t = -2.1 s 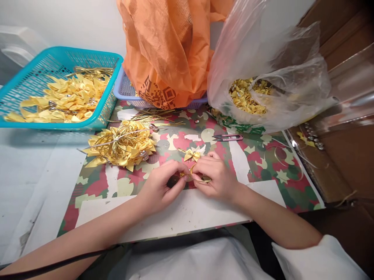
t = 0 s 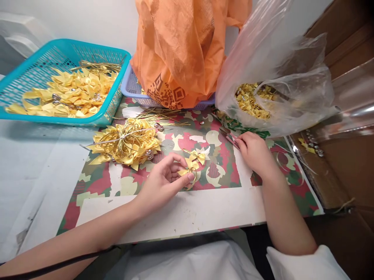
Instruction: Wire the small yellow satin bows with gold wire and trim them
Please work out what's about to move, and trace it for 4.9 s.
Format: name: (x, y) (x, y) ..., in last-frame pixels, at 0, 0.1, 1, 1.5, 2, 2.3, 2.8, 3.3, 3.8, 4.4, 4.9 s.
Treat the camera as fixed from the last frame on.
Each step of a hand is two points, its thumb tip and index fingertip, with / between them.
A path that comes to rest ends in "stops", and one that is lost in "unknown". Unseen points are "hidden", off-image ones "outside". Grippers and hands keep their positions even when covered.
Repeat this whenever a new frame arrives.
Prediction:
pink thread snips: (230, 138) (228, 139) (209, 163) (207, 163) (207, 161) (206, 165) (208, 169) (205, 168) (203, 167) (221, 165) (237, 170)
small yellow satin bow: (189, 170) (187, 170) (182, 164) (184, 166) (183, 163) (184, 164) (185, 165) (189, 163) (190, 165) (182, 167) (180, 152)
left hand: (195, 174)/(187, 170) (194, 172)/(180, 172) (190, 169)/(174, 174) (191, 171)/(175, 176) (189, 166)/(183, 169) (190, 168)/(182, 167) (186, 168)/(177, 168) (190, 169)/(190, 164) (191, 169)/(191, 162) (190, 171)/(185, 173) (184, 160)/(187, 164)
right hand: (236, 138)/(236, 144) (232, 141)/(233, 148) (209, 166)/(203, 161) (207, 166)/(200, 163) (210, 165)/(204, 158) (212, 169)/(206, 160) (216, 172)/(209, 162) (212, 171)/(206, 162) (212, 170)/(205, 163) (200, 161)/(220, 163) (201, 160)/(224, 164)

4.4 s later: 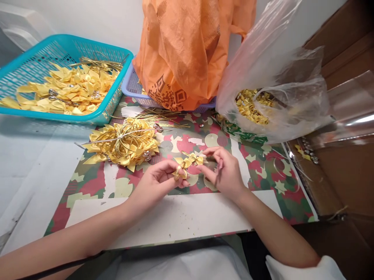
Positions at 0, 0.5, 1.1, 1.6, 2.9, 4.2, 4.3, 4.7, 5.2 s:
pink thread snips: (220, 169) (236, 175) (235, 180) (205, 167) (205, 166) (232, 180) (224, 184) (213, 186) (234, 166)
small yellow satin bow: (181, 170) (180, 155) hidden hidden hidden (218, 188) stops
small yellow satin bow: (196, 159) (195, 162) (188, 164) (182, 160) (184, 160) (184, 149) (187, 149) (203, 151) (209, 171)
left hand: (188, 175)/(183, 176) (182, 163)/(185, 167) (191, 174)/(186, 185) (186, 168)/(183, 183) (190, 170)/(186, 185) (191, 174)/(181, 189) (192, 175)/(187, 185) (199, 175)/(199, 159) (212, 172)/(197, 179)
right hand: (198, 164)/(219, 167) (200, 163)/(223, 168) (208, 184)/(226, 172) (205, 171)/(213, 169) (200, 171)/(209, 170) (203, 168)/(204, 171) (201, 170)/(201, 168) (204, 167)/(202, 169) (211, 178)/(211, 171)

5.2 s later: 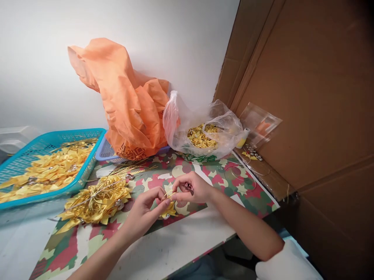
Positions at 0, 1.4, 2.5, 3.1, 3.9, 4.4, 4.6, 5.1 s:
pink thread snips: (188, 187) (198, 175) (185, 189) (188, 193) (178, 186) stops
small yellow satin bow: (169, 211) (162, 208) (162, 213) (158, 209) stops
left hand: (171, 198)/(163, 209) (169, 198)/(175, 187) (167, 203)/(174, 207) (167, 197)/(169, 196) (163, 194)/(166, 199) stops
right hand: (170, 203)/(173, 198) (171, 184)/(189, 186) (167, 199)/(167, 194) (167, 199)/(166, 200) (175, 186)/(188, 192) (176, 187)/(191, 192) (175, 189)/(190, 194) (174, 191)/(189, 192)

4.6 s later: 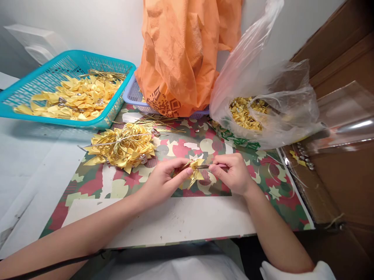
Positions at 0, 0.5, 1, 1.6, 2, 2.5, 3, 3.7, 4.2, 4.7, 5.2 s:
pink thread snips: (210, 166) (209, 165) (216, 157) (208, 165) (208, 166) (208, 166) (210, 163) (244, 164) (229, 175) (230, 163) (251, 166)
small yellow satin bow: (184, 183) (184, 183) (183, 181) (181, 180) (181, 180) (181, 180) (181, 180) (181, 166) (180, 168) (183, 173) (178, 165)
small yellow satin bow: (196, 168) (196, 167) (194, 165) (189, 163) (190, 163) (190, 163) (191, 162) (209, 165) (201, 172) (198, 168) (197, 165)
left hand: (193, 170)/(195, 172) (193, 169)/(194, 174) (193, 166)/(192, 173) (193, 163)/(192, 168) (193, 163)/(192, 168) (193, 163)/(194, 166) (193, 163)/(192, 167) (193, 168)/(195, 171) (196, 169)/(195, 170) (196, 167)/(195, 165) (192, 165)/(191, 163)
right hand: (207, 165)/(220, 176) (205, 167)/(220, 174) (212, 157)/(222, 168) (201, 170)/(215, 170) (201, 169)/(217, 170) (203, 168)/(218, 171) (205, 166)/(221, 169) (213, 160)/(232, 170) (203, 169)/(225, 180) (204, 164)/(225, 172) (215, 157)/(232, 172)

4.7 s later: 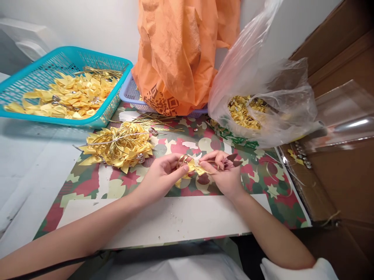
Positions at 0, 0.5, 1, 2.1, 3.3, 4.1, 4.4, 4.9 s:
pink thread snips: (228, 162) (249, 165) (218, 180) (203, 192) (231, 162) (255, 113) (249, 107) (266, 97)
small yellow satin bow: (181, 173) (176, 165) (175, 172) (176, 175) (189, 161) (181, 167) (173, 162) (176, 170)
small yellow satin bow: (196, 167) (196, 165) (192, 168) (187, 167) (197, 165) (191, 164) (181, 157) (184, 166)
left hand: (194, 166)/(193, 165) (190, 165)/(189, 163) (188, 170)/(190, 168) (186, 172)/(191, 172) (195, 170)/(196, 163) (190, 162)/(187, 168) (183, 162)/(181, 166) (186, 164)/(183, 146)
right hand: (202, 164)/(223, 172) (214, 156)/(231, 171) (197, 174)/(215, 181) (195, 172)/(205, 183) (203, 162)/(218, 173) (246, 121)/(252, 121) (236, 113)/(244, 113) (248, 106)/(260, 107)

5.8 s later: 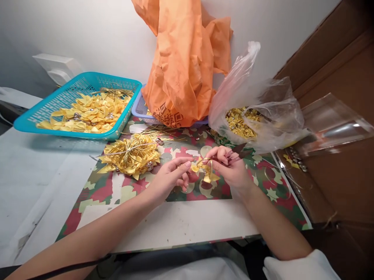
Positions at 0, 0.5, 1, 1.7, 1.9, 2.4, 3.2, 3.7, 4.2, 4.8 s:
pink thread snips: (237, 158) (239, 162) (243, 163) (235, 180) (235, 183) (227, 194) (210, 164) (205, 166) (203, 167) (217, 157)
tangled yellow satin bows: (205, 170) (206, 172) (205, 170) (200, 167) (198, 167) (198, 166) (193, 163) stops
left hand: (195, 163)/(195, 161) (200, 171)/(195, 167) (198, 170)/(193, 166) (198, 171)/(199, 167) (197, 171)/(199, 168) (197, 171)/(195, 168) (194, 169)/(186, 166) (194, 170)/(185, 169) (194, 170)/(184, 170) (194, 169)/(184, 165)
right hand: (209, 160)/(226, 167) (209, 164)/(226, 171) (211, 162)/(228, 170) (207, 175)/(225, 180) (207, 178)/(222, 184) (201, 184)/(217, 191) (209, 166)/(218, 172) (199, 172)/(212, 174) (201, 172)/(213, 175) (217, 159)/(224, 168)

